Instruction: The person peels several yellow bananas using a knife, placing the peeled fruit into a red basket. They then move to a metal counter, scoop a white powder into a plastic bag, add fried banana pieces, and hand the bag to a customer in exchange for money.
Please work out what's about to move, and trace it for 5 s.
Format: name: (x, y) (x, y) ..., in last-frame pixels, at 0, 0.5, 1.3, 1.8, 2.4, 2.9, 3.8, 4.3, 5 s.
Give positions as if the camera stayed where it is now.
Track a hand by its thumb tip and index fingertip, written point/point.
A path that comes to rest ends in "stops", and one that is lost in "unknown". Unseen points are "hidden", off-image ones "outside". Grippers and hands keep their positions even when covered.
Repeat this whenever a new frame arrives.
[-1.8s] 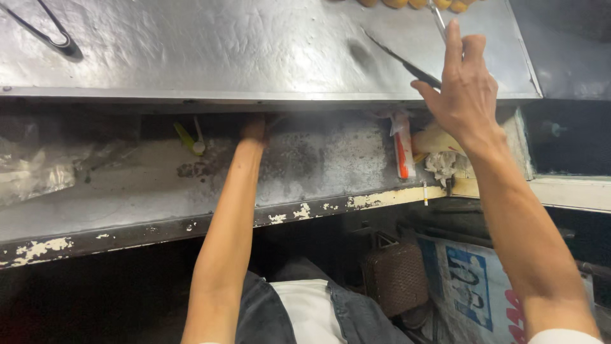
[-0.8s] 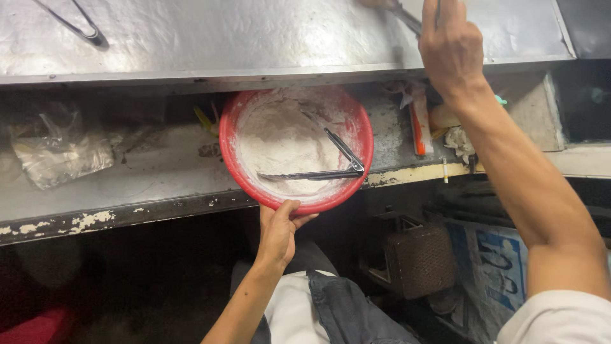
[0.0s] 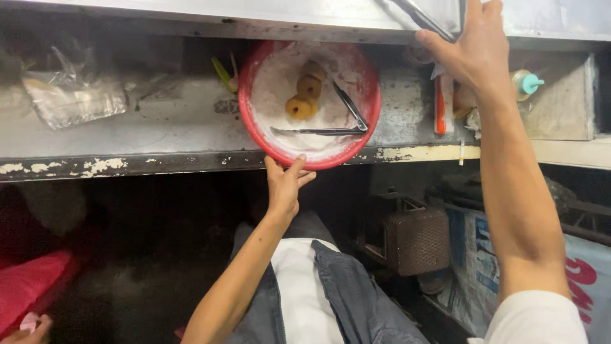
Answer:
red plastic bowl of white powder: (308, 100) (298, 98) (291, 100) (299, 96) (314, 89) stops
large scalloped metal tongs: (437, 17) (437, 1) stops
powder-dusted metal tongs: (334, 118) (319, 115) (320, 122) (310, 118) (341, 119) (341, 110) stops
stack of small doughnuts: (305, 93) (305, 93) (282, 125) (287, 136) (283, 107) stops
small clear plastic bag: hidden hidden hidden hidden hidden (195, 92) (115, 161) (182, 163) (199, 183)
left hand: (300, 159)/(286, 152) (255, 133)/(238, 107) (260, 142)/(228, 115) (254, 123)/(240, 98) (234, 108)/(225, 98) (181, 95)/(177, 80) (100, 163)/(111, 156) (164, 193)/(139, 177) (165, 158)/(173, 159)
right hand: (419, 40)/outside (336, 147)/(356, 97) (346, 139)/(344, 104) (341, 138)/(334, 106) (348, 145)/(362, 98) (208, 139)/(197, 123) (187, 152)/(169, 141) (180, 171)/(199, 177) (233, 174)/(229, 182)

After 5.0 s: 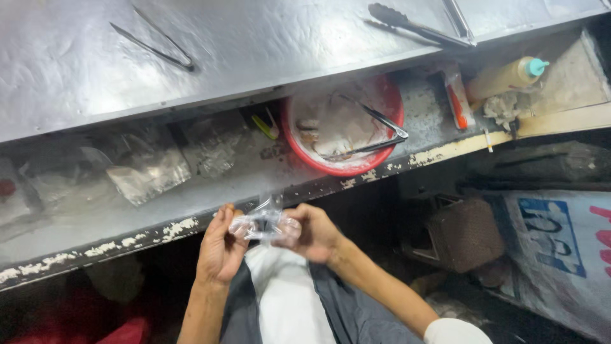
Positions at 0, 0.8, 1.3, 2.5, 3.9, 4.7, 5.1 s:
powder-dusted metal tongs: (372, 132) (331, 131) (323, 144) (350, 140) (366, 138) (363, 137) (342, 127)
stack of small doughnuts: (313, 139) (313, 139) (306, 133) (346, 137) (335, 130) hidden hidden
small clear plastic bag: (263, 225) (257, 135) (298, 136) (293, 121) (296, 121) (304, 121) (309, 124)
left hand: (229, 210)/(234, 209) (254, 159)/(244, 136) (298, 149)/(295, 111) (290, 135)/(285, 100) (302, 146)/(308, 102) (295, 135)/(298, 96) (306, 139)/(310, 100)
right hand: (292, 209)/(289, 217) (339, 146)/(343, 118) (334, 161)/(331, 142) (362, 155)/(361, 125) (391, 152)/(386, 129) (372, 155)/(375, 125) (355, 147)/(350, 107)

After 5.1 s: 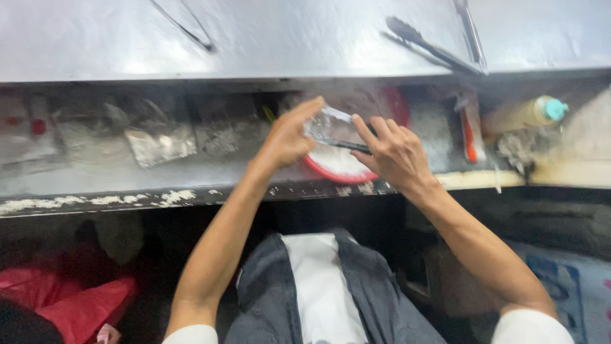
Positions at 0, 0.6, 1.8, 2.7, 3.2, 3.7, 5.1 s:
powder-dusted metal tongs: (342, 131) (358, 137) hidden hidden hidden hidden hidden
small thin metal tongs: (188, 24) (188, 24) outside outside outside outside outside
stack of small doughnuts: hidden (264, 148) hidden outside outside outside hidden
small clear plastic bag: (315, 124) (261, 144) outside outside outside outside outside
left hand: (309, 137)/(320, 101) (252, 148)/(242, 129) outside outside outside outside outside
right hand: (353, 153)/(354, 113) (351, 180)/(359, 143) outside unknown

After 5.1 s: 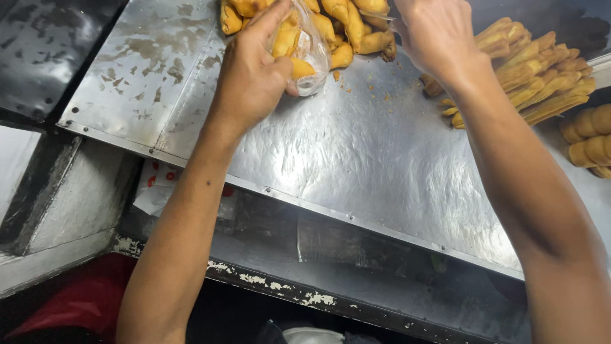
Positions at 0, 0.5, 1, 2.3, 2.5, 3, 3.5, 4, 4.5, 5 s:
small thin metal tongs: (380, 17) (363, 80) (461, 149) stops
small clear plastic bag: (301, 50) (318, 70) (424, 206) (414, 285) (410, 280) (403, 282) (398, 270) stops
fried banana pastry: (300, 69) (335, 97) hidden hidden hidden hidden hidden hidden hidden hidden
fried banana pastry: hidden (321, 69) (432, 206) (419, 286) (414, 281) (411, 269) (408, 257) stops
green stapler: (441, 262) (441, 262) (441, 262) (416, 227) (421, 226) (410, 283) (431, 266) (459, 278) stops
left hand: (284, 66)/(289, 6) (313, 94)/(312, 25) (411, 234)/(467, 183) (405, 283)/(406, 270) (400, 275)/(398, 260) (401, 272)/(408, 259) (408, 264)/(412, 249) outside outside outside
right hand: (397, 21)/(406, 10) (400, 107)/(399, 86) (452, 224)/(448, 205) (410, 239)/(424, 237) (420, 238)/(421, 226) (408, 289)/(422, 275) (422, 263)/(440, 252) outside outside outside

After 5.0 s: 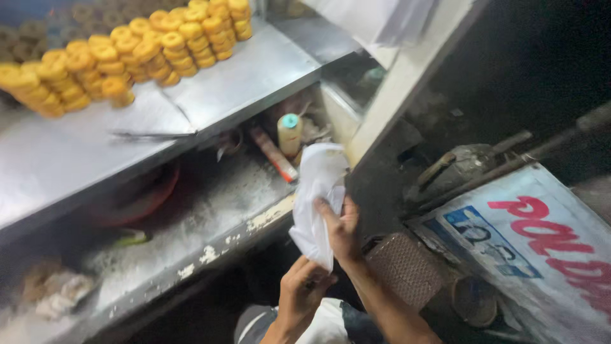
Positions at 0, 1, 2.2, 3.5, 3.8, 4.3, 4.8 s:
stack of small doughnuts: (65, 294) (65, 294) (63, 309) hidden hidden hidden hidden
fried banana pastry: (42, 279) (42, 279) (76, 268) hidden hidden hidden hidden
white plastic carrier bag: (318, 204) (117, 332) (88, 298) outside outside outside hidden
pink banknote: outside outside outside outside outside outside (162, 331)
left hand: (331, 267)/(320, 266) outside/(114, 337) (69, 313)/(93, 291) outside outside outside outside
right hand: (316, 206)/(320, 189) (140, 306)/(144, 309) (43, 263)/(46, 262) outside outside outside (189, 317)/(190, 308)

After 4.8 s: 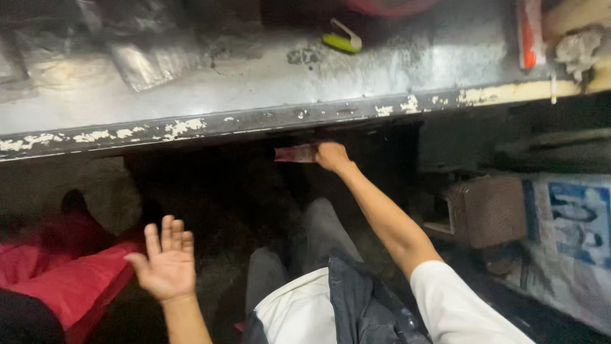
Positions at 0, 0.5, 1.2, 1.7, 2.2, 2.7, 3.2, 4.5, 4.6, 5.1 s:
pink banknote: (295, 154) (305, 206) (353, 177) (324, 162) (324, 162) (324, 162) (324, 162) hidden hidden hidden
wooden cash drawer: hidden (324, 153) (323, 177) stops
green banknote: hidden hidden hidden (304, 186) (295, 209) (306, 198) (275, 202) (246, 198) (225, 199) (127, 245)
blue banknote: hidden hidden hidden hidden hidden (314, 217) (278, 208) (259, 204) (253, 201) hidden
pale purple banknotes: hidden hidden hidden (337, 161) (337, 161) (337, 161) (329, 169) (312, 211) (283, 221) (152, 238)
left hand: (127, 254)/(152, 220) (297, 180)/(301, 166) (329, 168)/(320, 155) (303, 188)/(299, 181) (295, 213)/(299, 193) (299, 207)/(309, 202) (280, 196)/(285, 193) (251, 199)/(253, 189) (242, 198)/(240, 190) (163, 241)/(149, 227)
right hand: (311, 154)/(309, 146) (310, 197)/(312, 197) (360, 194)/(362, 188) (339, 176)/(340, 169) (337, 142)/(338, 138) (314, 195)/(318, 179) (334, 168)/(338, 157) (300, 197)/(294, 182) (283, 200)/(278, 190) (135, 219)/(131, 214)

